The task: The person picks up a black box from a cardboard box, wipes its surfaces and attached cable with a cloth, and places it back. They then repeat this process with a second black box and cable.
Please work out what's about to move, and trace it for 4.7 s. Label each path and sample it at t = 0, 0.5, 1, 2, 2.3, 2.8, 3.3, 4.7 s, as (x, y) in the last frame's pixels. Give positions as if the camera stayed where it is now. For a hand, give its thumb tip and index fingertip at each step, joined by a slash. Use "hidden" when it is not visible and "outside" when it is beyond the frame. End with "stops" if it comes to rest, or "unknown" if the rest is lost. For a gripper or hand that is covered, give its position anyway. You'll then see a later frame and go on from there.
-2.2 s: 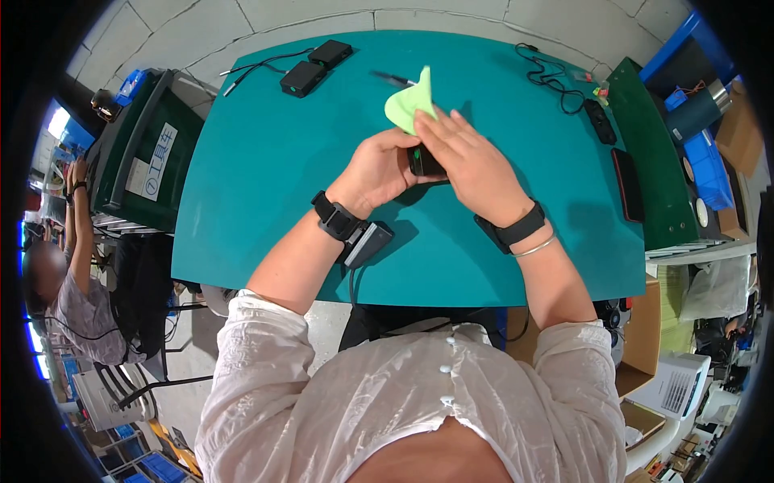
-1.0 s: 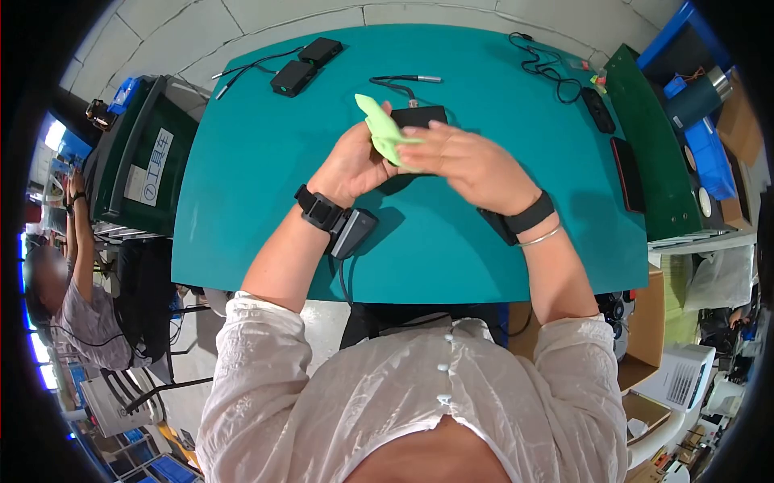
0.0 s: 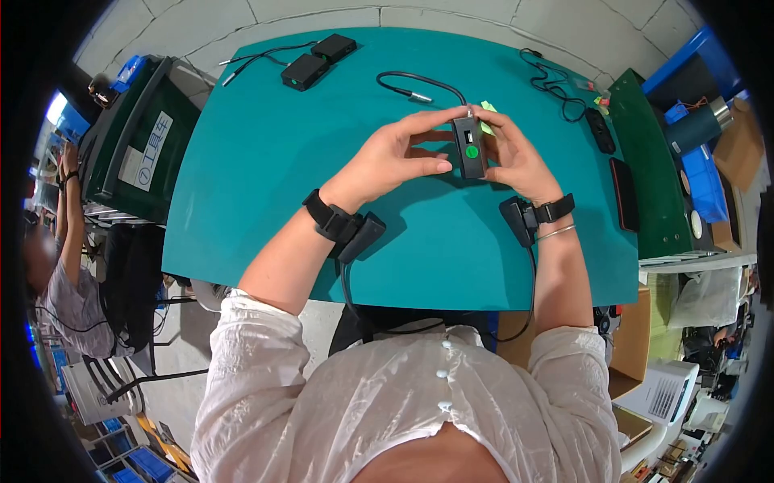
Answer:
black box with attached cable: (469, 147) (457, 136) (439, 120) (415, 123) (400, 121) (393, 117) (383, 117) (327, 77)
left hand: (451, 172)/(461, 109) (454, 168)/(446, 105) (412, 109)/(435, 107) (410, 119)/(433, 102) (393, 109)/(407, 100) (383, 104)/(396, 102) (375, 105)/(381, 104) (303, 89)/(314, 83)
right hand: (479, 175)/(475, 109) (469, 177)/(463, 120) (474, 154)/(469, 106) (567, 112)/(554, 76) (575, 108)/(566, 87) (577, 110)/(584, 123) (573, 118)/(575, 119) (504, 149)/(503, 147)

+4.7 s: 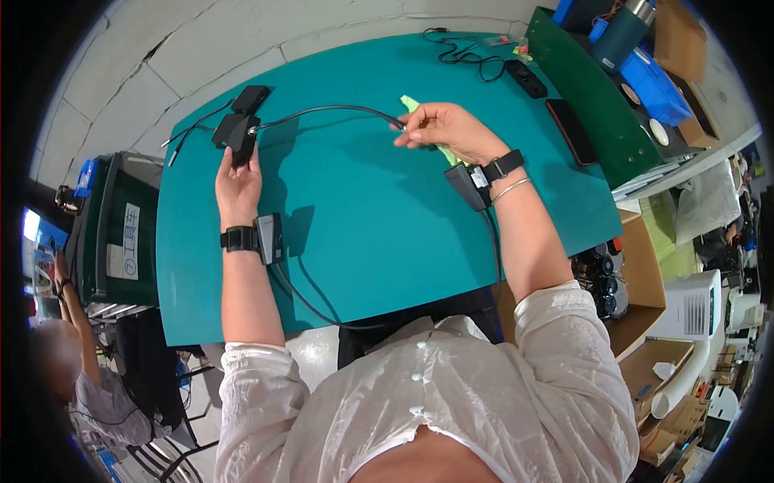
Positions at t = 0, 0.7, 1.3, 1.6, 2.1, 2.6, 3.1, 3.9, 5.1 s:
black box with attached cable: (237, 135) (244, 134) (318, 151) (298, 152) (276, 141) (295, 167) (277, 164) (271, 146) (301, 169)
left hand: (227, 150)/(237, 141) (224, 142)/(242, 129) (299, 165)/(303, 144) (278, 155)/(285, 127) (261, 141)/(263, 129) (273, 154)/(284, 136) (257, 148)/(264, 151) (249, 139)/(250, 122) (297, 162)/(300, 137)
right hand: (413, 135)/(412, 134) (417, 147)/(404, 141) (493, 77)/(488, 66) (494, 71)/(480, 43) (459, 77)/(439, 74) (470, 77)/(450, 72) (470, 80)/(453, 80) (446, 95)/(437, 83) (472, 85)/(468, 78)

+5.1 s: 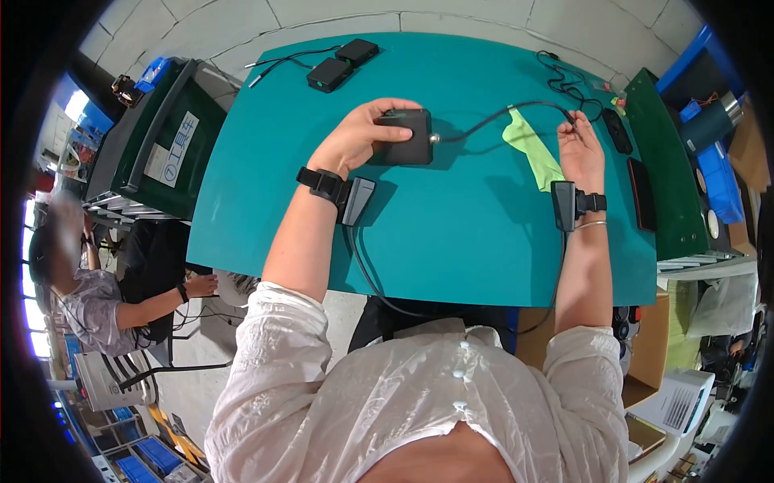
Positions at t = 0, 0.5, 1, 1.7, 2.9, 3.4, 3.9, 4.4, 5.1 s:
black box with attached cable: (403, 136) (368, 108) (370, 99) (361, 83) (404, 106) (409, 126) (424, 97) (479, 177) (552, 147)
left hand: (407, 128)/(414, 105) (367, 91)/(369, 85) (352, 87)/(356, 86) (347, 91)/(348, 85) (380, 100)/(394, 87) (399, 126)/(408, 99) (391, 92)/(407, 100) (453, 177)/(475, 124) (427, 153)/(441, 133)
right hand: (579, 122)/(578, 114) (561, 123)/(551, 110) (539, 138)/(528, 135) (522, 157)/(505, 125) (507, 168)/(507, 165) (499, 160)/(496, 154) (499, 175)/(487, 176) (504, 137)/(480, 124) (572, 130)/(549, 108)

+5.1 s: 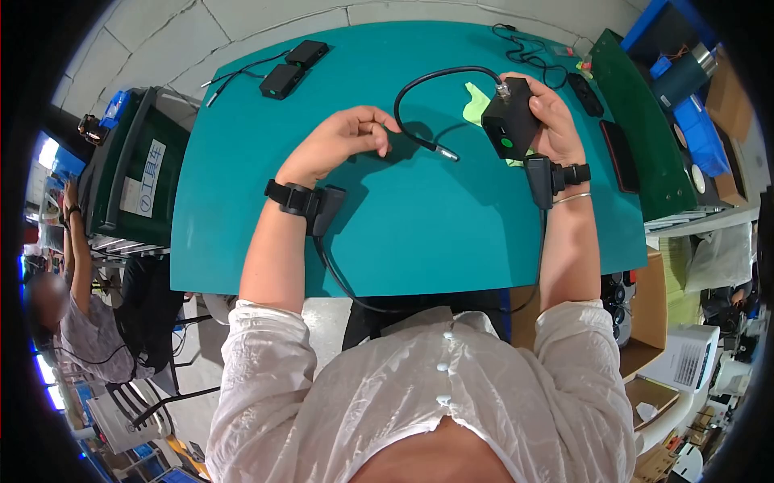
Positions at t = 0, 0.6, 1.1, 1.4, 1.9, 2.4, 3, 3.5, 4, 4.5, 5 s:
black box with attached cable: (512, 118) (521, 111) (514, 118) (529, 108) (529, 110) (530, 111) (542, 110) (503, 123) (473, 117) (446, 132) (486, 138)
left hand: (382, 145)/(394, 122) (354, 98)/(368, 86) (303, 74)/(341, 62) (357, 104)/(381, 94) (358, 135)/(369, 115) (358, 125)/(359, 116) (334, 104)/(340, 91) (337, 99)/(347, 81) (386, 132)/(392, 97) (403, 145)/(418, 120) (304, 68)/(310, 55)
right hand: (530, 97)/(504, 79) (531, 86)/(515, 71) (521, 95)/(503, 85) (543, 86)/(532, 78) (546, 88)/(539, 74) (553, 97)/(546, 72) (564, 91)/(555, 69) (508, 107)/(494, 83) (472, 99)/(466, 75) (475, 86)/(450, 72) (487, 133)/(468, 103)

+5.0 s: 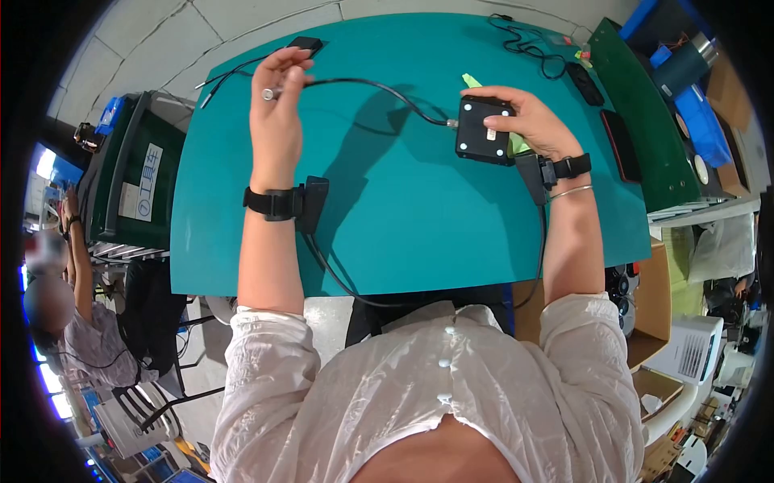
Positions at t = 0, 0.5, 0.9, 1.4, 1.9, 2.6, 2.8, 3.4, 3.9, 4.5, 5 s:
black box with attached cable: (485, 130) (502, 108) (508, 100) (505, 100) (503, 107) (496, 130) (493, 125) (463, 109) (420, 119) (421, 159) (355, 105)
left hand: (294, 65)/(301, 51) (274, 80)/(294, 74) (318, 90)/(330, 74) (321, 91)/(324, 85) (292, 85)/(301, 60) (290, 88)/(295, 74) (292, 87)/(305, 74) (380, 127)/(388, 81) (411, 163)/(414, 81) (389, 190)/(418, 111) (319, 108)/(359, 80)
right hand: (485, 125)/(465, 95) (511, 104)/(497, 75) (524, 84)/(504, 76) (527, 74)/(501, 81) (526, 70)/(484, 83) (498, 106)/(470, 94) (498, 102)/(473, 85) (488, 82)/(463, 66) (439, 103)/(433, 96) (484, 76)/(448, 68) (570, 69)/(551, 61)

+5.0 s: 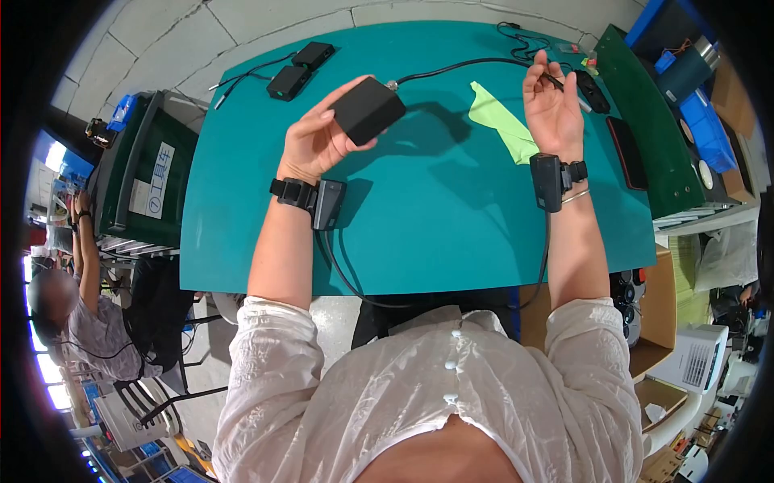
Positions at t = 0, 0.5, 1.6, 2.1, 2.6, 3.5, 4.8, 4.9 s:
black box with attached cable: (368, 110) (341, 123) (336, 126) (324, 98) (350, 109) (379, 107) (469, 127) (482, 117)
left hand: (332, 111)/(371, 86) (331, 100)/(337, 94) (325, 101)/(332, 99) (296, 92)/(307, 92) (321, 91)/(329, 87) (356, 103)/(357, 91) (358, 102)/(353, 92) (359, 98)/(354, 85)
right hand: (575, 76)/(556, 68) (537, 78)/(519, 82) (491, 101)/(486, 98) (482, 121)/(474, 117) (492, 99)/(481, 96) (469, 104)/(455, 100) (472, 104)/(454, 88) (493, 86)/(478, 71)

